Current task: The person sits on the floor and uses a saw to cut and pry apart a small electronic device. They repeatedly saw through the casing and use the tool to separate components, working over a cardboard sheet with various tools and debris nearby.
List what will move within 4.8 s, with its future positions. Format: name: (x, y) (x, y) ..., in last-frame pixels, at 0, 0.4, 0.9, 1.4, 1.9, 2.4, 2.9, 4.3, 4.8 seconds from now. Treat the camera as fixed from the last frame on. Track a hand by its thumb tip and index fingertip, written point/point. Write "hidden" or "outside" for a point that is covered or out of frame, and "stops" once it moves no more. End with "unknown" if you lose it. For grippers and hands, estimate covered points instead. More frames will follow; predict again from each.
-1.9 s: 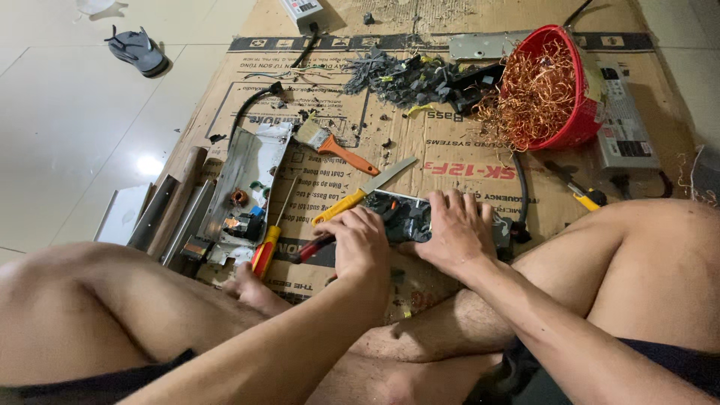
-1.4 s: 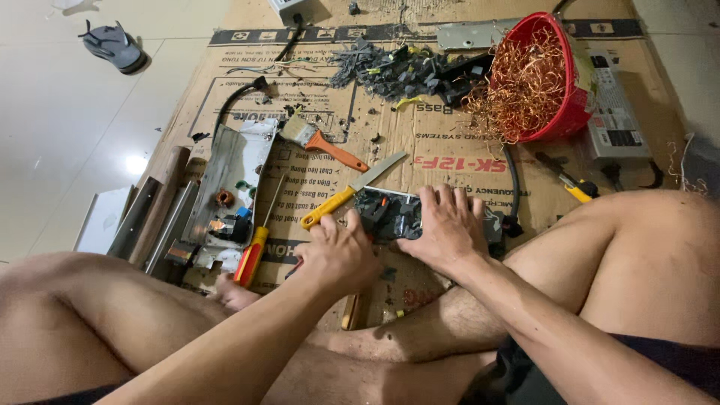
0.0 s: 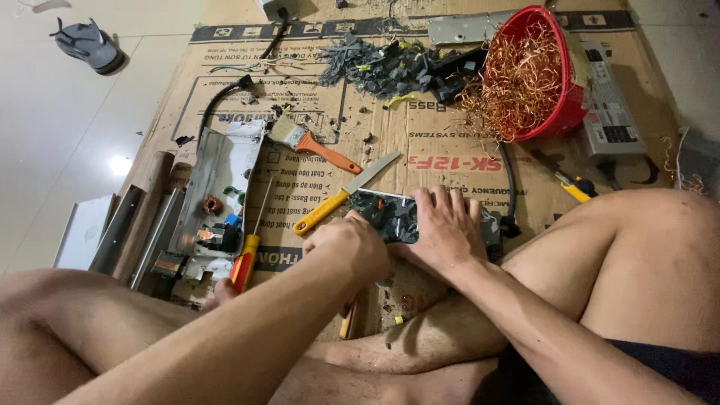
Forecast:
green circuit board in metal casing: (419, 220) (420, 218) (413, 216) (418, 216) (423, 211) (423, 224) (420, 215) (381, 233) (381, 233)
red and black pliers: (347, 306) (347, 286) (341, 220) (313, 210) (335, 212) (306, 248) (354, 221) (295, 251) (298, 245)
small orange electronic component: (379, 202) (379, 202) (379, 202) (379, 202) (376, 201) (393, 202) (411, 203) (395, 212) (310, 209)
left hand: (362, 234)/(346, 236) (395, 257)/(342, 232) (335, 241)/(308, 239) (388, 253)/(347, 215) (368, 219)/(352, 222) (349, 245)/(337, 245) (353, 240)/(345, 235) (299, 257)/(295, 268) (298, 260)/(293, 258)
right hand: (386, 246)/(417, 200) (391, 241)/(416, 200) (390, 246)/(415, 199) (374, 237)/(414, 204) (382, 239)/(414, 197) (395, 243)/(421, 208) (381, 247)/(413, 201) (377, 224)/(381, 215) (268, 233)/(273, 213)

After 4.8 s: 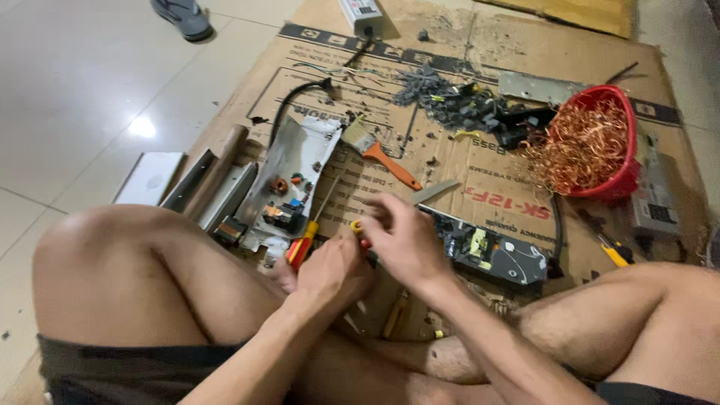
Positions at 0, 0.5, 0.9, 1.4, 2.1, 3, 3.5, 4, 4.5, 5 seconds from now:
red and black pliers: (362, 243) (340, 223) stops
wooden-handled flat screwdriver: (397, 308) (397, 308) (413, 278) (404, 261) (419, 246) (429, 249) hidden hidden hidden hidden
small orange electronic component: (378, 210) (302, 185) stops
left hand: (361, 256)/(352, 254) (384, 264)/(378, 245) (407, 300)/(407, 281) (407, 274)/(415, 264) (423, 253)/(428, 249) (428, 255)/(436, 260) (418, 247)/(422, 247) (426, 276)/(434, 270) (423, 247)/(429, 249) (408, 246)/(407, 238)
right hand: (357, 224)/(358, 208) (452, 269)/(475, 224) (444, 273)/(473, 226) (451, 273)/(472, 226) (451, 272)/(473, 226) (452, 270)/(474, 229) (445, 270)/(473, 226) (451, 268)/(474, 227) (447, 269)/(473, 226) (435, 264)/(474, 227)

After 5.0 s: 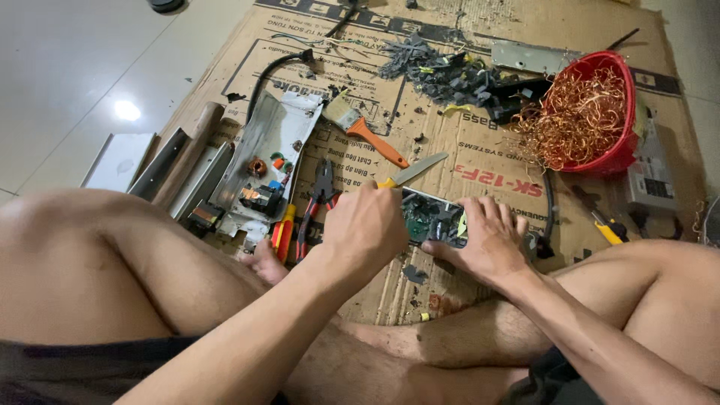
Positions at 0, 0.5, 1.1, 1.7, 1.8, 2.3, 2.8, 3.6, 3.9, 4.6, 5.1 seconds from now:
left hand: (390, 224)/(390, 216) (397, 216)/(392, 216) (405, 245)/(397, 251) (424, 203)/(424, 212) (420, 207)/(422, 215) (405, 229)/(414, 226) (406, 225)/(406, 220) (418, 179)/(415, 186) (424, 183)/(410, 176) (406, 212)/(409, 223) (414, 212)/(415, 215)

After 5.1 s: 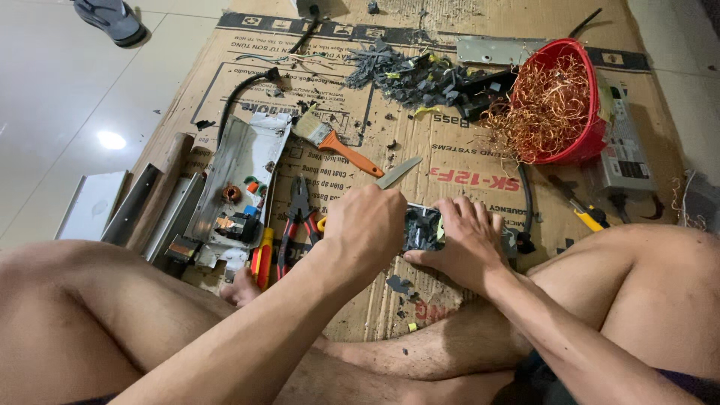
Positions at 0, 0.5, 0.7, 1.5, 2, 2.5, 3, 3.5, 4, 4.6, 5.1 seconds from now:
green circuit board in metal casing: (436, 232) (438, 232) (438, 231) (434, 229) (435, 231) (436, 230) (436, 230) (435, 231) (434, 230) (433, 231) (460, 219)
wooden-handled flat screwdriver: hidden hidden hidden hidden hidden hidden hidden (409, 205) (383, 193) (306, 244) (303, 273)
left hand: (386, 225)/(388, 228) (382, 220)/(386, 229) (397, 217)/(396, 224) (389, 244)/(389, 252) (388, 233)/(391, 235) (387, 238)/(385, 239) (382, 233)/(387, 239) (385, 192)/(378, 201) (394, 192)/(386, 188) (320, 260)/(327, 252) (360, 181)/(362, 163)
right hand: (404, 258)/(436, 209) (408, 257)/(437, 211) (408, 259)/(439, 212) (405, 258)/(436, 211) (414, 261)/(437, 212) (400, 259)/(437, 207) (412, 262)/(436, 213) (409, 257)/(437, 212) (407, 257)/(437, 208) (407, 262)/(432, 209) (445, 248)/(466, 200)

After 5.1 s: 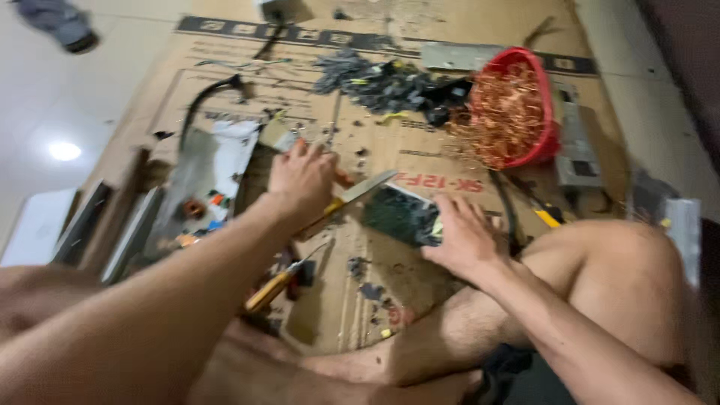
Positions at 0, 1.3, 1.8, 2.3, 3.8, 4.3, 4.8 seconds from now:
green circuit board in metal casing: (430, 223) (432, 223) (438, 230) (428, 235) (455, 206) (459, 202) (472, 181)
wooden-handled flat screwdriver: (283, 278) (283, 278) (283, 278) (310, 264) (276, 300) stops
orange-handled paintbrush: (302, 152) (355, 205) (387, 233) (285, 199) (324, 163) (362, 180) (408, 226)
left hand: (330, 189)/(333, 170) (368, 207)/(368, 214) (391, 242)/(396, 235) (305, 279)/(295, 253) (327, 177)/(327, 167) (358, 173)/(357, 161) (399, 210)/(400, 205)
right hand: (416, 251)/(435, 203) (423, 249)/(443, 212) (430, 257)/(441, 211) (415, 250)/(422, 213) (437, 232)/(469, 184) (441, 221)/(484, 189) (450, 208)/(503, 184)

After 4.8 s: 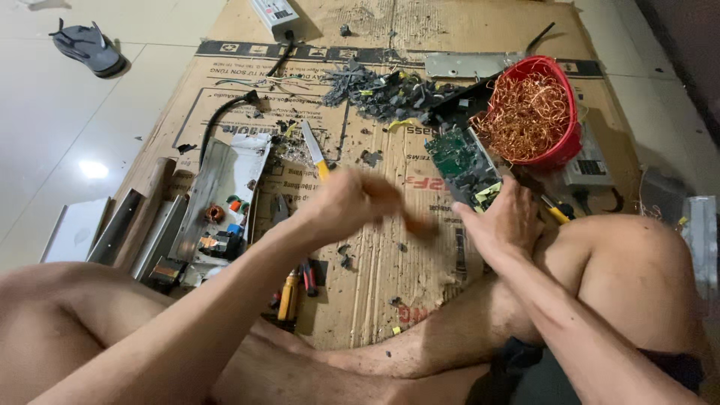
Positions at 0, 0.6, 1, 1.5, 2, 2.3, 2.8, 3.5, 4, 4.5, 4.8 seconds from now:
green circuit board in metal casing: (475, 180) (465, 185) (458, 168) (465, 161) (468, 163) (477, 165) (464, 180) (424, 230) (420, 236) (419, 247) (421, 248)
wooden-handled flat screwdriver: (289, 290) (289, 290) (289, 290) (289, 290) (289, 290) (289, 290) (289, 290) (289, 290) (274, 263) (272, 277) (321, 294)
orange-handled paintbrush: (412, 223) (343, 202) (395, 246) (484, 248) (423, 229) (399, 168) (375, 159) (292, 180) (283, 198) stops
left hand: (402, 207)/(404, 203) (336, 199)/(339, 189) (389, 230)/(386, 221) (468, 224)/(469, 226) (419, 221)/(419, 219) (388, 156)/(389, 155) (367, 158)/(364, 152) (340, 203)/(346, 196) (308, 273)/(293, 272) (328, 291)/(323, 283) (348, 297)/(355, 274)
right hand: (454, 207)/(505, 182) (448, 214)/(494, 186) (445, 198)/(487, 168) (452, 192)/(490, 162) (456, 190)/(492, 161) (464, 195)/(506, 163) (455, 210)/(488, 173) (410, 255)/(430, 209) (397, 262)/(418, 215) (388, 273)/(405, 223) (392, 275)/(404, 220)

